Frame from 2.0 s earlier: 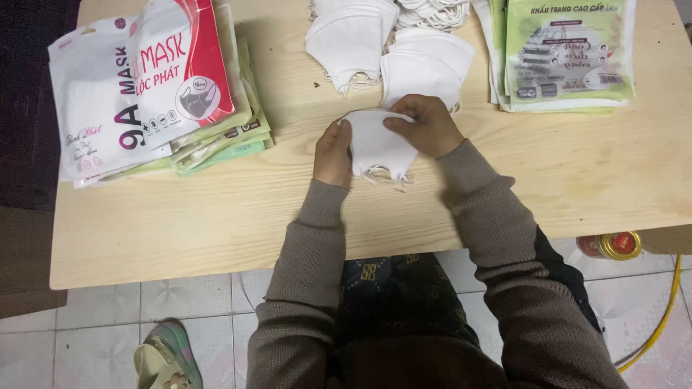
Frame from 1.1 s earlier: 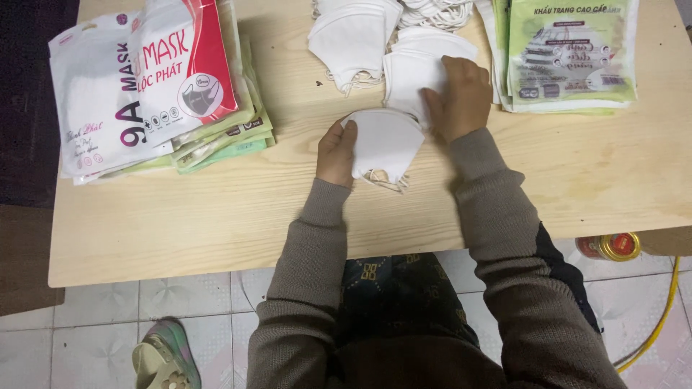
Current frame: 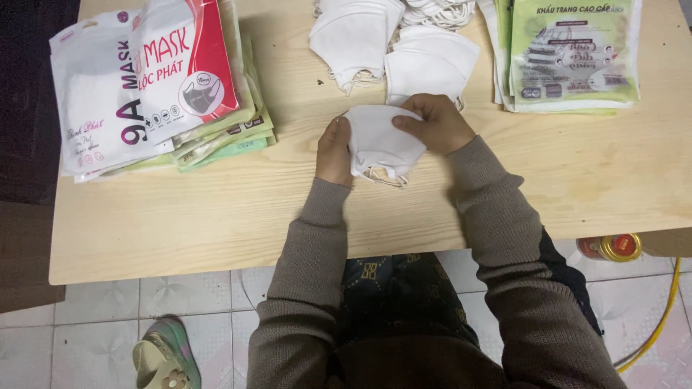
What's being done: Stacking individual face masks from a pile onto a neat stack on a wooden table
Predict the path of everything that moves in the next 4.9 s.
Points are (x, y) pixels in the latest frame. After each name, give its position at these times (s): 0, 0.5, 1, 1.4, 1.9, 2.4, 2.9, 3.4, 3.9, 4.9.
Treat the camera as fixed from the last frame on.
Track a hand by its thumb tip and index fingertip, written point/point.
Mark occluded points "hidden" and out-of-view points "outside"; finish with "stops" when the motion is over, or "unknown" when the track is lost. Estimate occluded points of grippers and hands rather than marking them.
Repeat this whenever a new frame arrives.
white face mask: (426, 71) (426, 71) (420, 76) (421, 77) (421, 77) (433, 71) (386, 123) (379, 133) (381, 135) hidden
white face mask: hidden hidden hidden hidden hidden hidden (432, 64) (432, 64) (428, 69) (383, 131)
right hand: (395, 121)/(398, 116) (389, 124)/(391, 121) (427, 95)/(447, 63) (428, 97)/(447, 66) (437, 92)/(452, 87) (472, 61)/(466, 61) (412, 101)/(409, 104) (404, 95)/(402, 94) (430, 101)/(448, 67) (393, 130)/(392, 98)

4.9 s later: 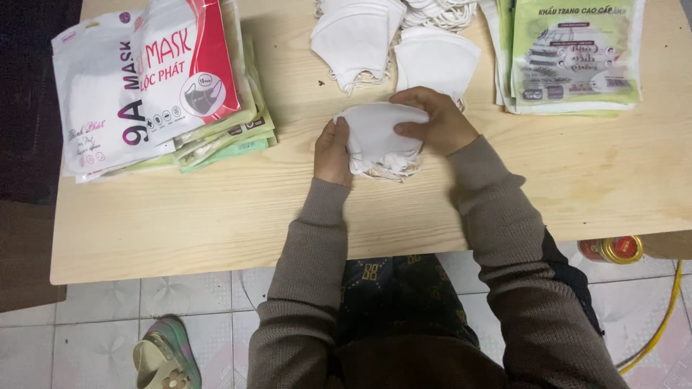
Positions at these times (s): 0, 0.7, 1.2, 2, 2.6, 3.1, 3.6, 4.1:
white face mask: (435, 65) (430, 71) (424, 93) (395, 122) (386, 141) stops
white face mask: hidden hidden hidden (414, 92) (414, 92) (414, 92) (414, 92) (434, 74)
left hand: (345, 119)/(350, 111) (347, 119)/(349, 110) (351, 122)/(357, 124) (348, 120)/(352, 112) (358, 126)/(359, 116) (357, 124)/(357, 115) (355, 123)/(355, 113) (351, 124)/(351, 113)
right hand: (394, 130)/(393, 98) (435, 98)/(437, 86) (448, 80)/(450, 73) (414, 98)/(414, 91) (401, 102)/(400, 90) (402, 75)/(403, 61) (442, 73)/(447, 57) (456, 70)/(457, 65)

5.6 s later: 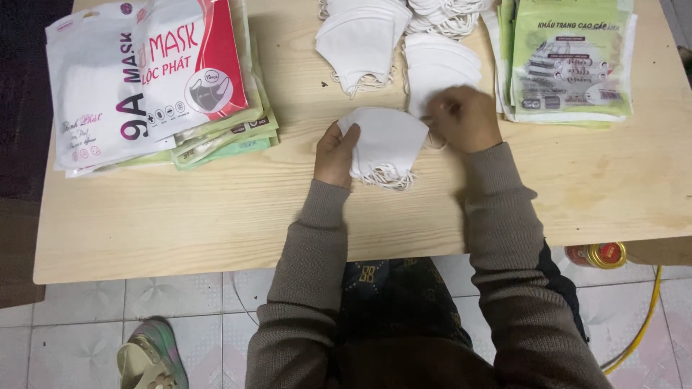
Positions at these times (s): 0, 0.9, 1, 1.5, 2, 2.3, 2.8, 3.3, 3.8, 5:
white face mask: (440, 82) (442, 75) (436, 87) (391, 138) (409, 124) (390, 138) (389, 140) (381, 131) hidden hidden
white face mask: hidden hidden hidden (441, 68) (441, 68) (441, 68) (436, 70) (443, 73) (389, 132) (390, 136)
white face mask: hidden hidden hidden hidden hidden hidden hidden hidden (438, 66) (431, 90)
right hand: (437, 105)/(432, 101) (472, 74)/(489, 61) (467, 84)/(483, 69) (409, 124)/(412, 109) (416, 103)/(423, 94) (409, 119)/(412, 111) (438, 89)/(469, 55) (473, 64)/(471, 66) (411, 109)/(413, 104) (436, 102)/(454, 67)

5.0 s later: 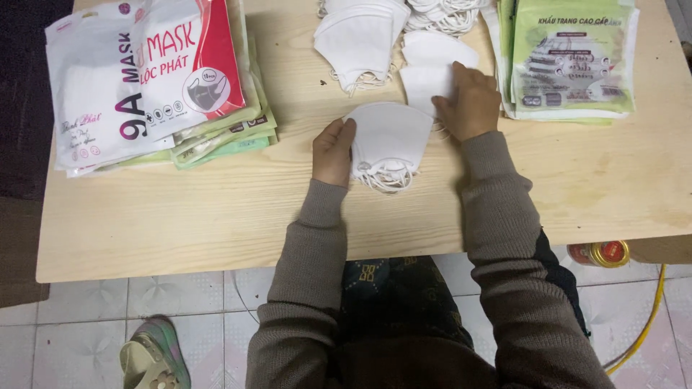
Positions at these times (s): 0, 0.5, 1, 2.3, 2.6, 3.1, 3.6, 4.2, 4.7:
white face mask: (431, 86) (452, 72) (388, 130) hidden hidden hidden hidden hidden hidden
white face mask: hidden (422, 82) (422, 82) (412, 111) (389, 127) (382, 132) (386, 131) (392, 138) (398, 138)
white face mask: hidden hidden hidden hidden (438, 60) (428, 60) (440, 81) (435, 95) (439, 92)
left hand: (352, 122)/(360, 126) (353, 121)/(361, 125) (346, 119)/(355, 115) (351, 122)/(359, 124) (348, 117)/(356, 115) (355, 122)/(360, 123) (357, 123)/(361, 124) (346, 131)/(349, 126) (364, 135)/(356, 109)
right hand: (436, 99)/(454, 64) (485, 58)/(495, 63) (406, 114)/(414, 106) (431, 92)/(435, 91) (410, 104)/(417, 99) (449, 57)/(459, 45) (444, 79)/(451, 75) (450, 102)/(460, 90) (467, 81)/(464, 76)

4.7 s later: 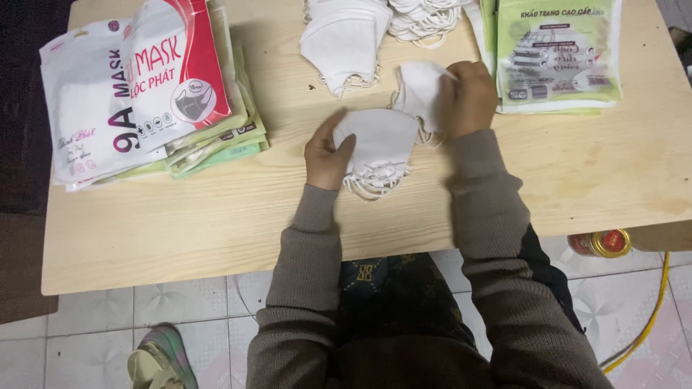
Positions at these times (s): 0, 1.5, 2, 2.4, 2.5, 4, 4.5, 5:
white face mask: (424, 91) (365, 124) (370, 145) hidden hidden hidden hidden hidden
white face mask: hidden (424, 90) (400, 114) (375, 134) (375, 133) hidden hidden hidden
white face mask: hidden hidden hidden (431, 87) (431, 87) (382, 129) (372, 132) (374, 136)
left hand: (352, 137)/(342, 111) (323, 125)/(327, 113) (340, 128)/(351, 126) (329, 132)/(342, 129) (330, 132)/(343, 129) (334, 127)/(346, 126) (333, 124)/(347, 124) (337, 127)/(345, 135)
right hand: (451, 78)/(448, 74) (434, 102)/(444, 100) (412, 114)/(411, 86) (379, 128)/(381, 100) (379, 128)/(381, 99) (396, 120)/(397, 91) (390, 114)/(392, 100) (425, 99)/(417, 95)

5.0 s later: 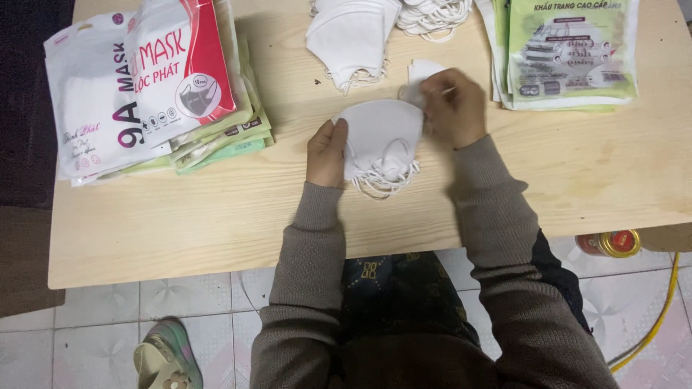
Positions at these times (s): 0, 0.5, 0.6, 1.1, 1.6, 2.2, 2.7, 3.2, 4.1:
stack of white face masks: (381, 146) (384, 147) (384, 147) (387, 147) (384, 153) (381, 147) (383, 147) (379, 140) (411, 92)
white face mask: (428, 79) (430, 89) (430, 88) (433, 80) (398, 113) (383, 125) (387, 127) (378, 124) (344, 120)
left hand: (343, 122)/(351, 130) (351, 125)/(343, 107) (354, 129)/(337, 101) (352, 129)/(358, 120) (354, 126)/(358, 119) (338, 120)/(347, 113) (336, 118)/(339, 109) (337, 115)/(341, 104) (302, 114)/(310, 107)
right hand: (433, 94)/(425, 90) (441, 103)/(460, 79) (440, 102)/(460, 84) (453, 86)/(459, 77) (423, 90)/(427, 86) (401, 104)/(401, 101) (408, 103)/(406, 96) (388, 109)/(399, 98) (411, 100)/(428, 57)

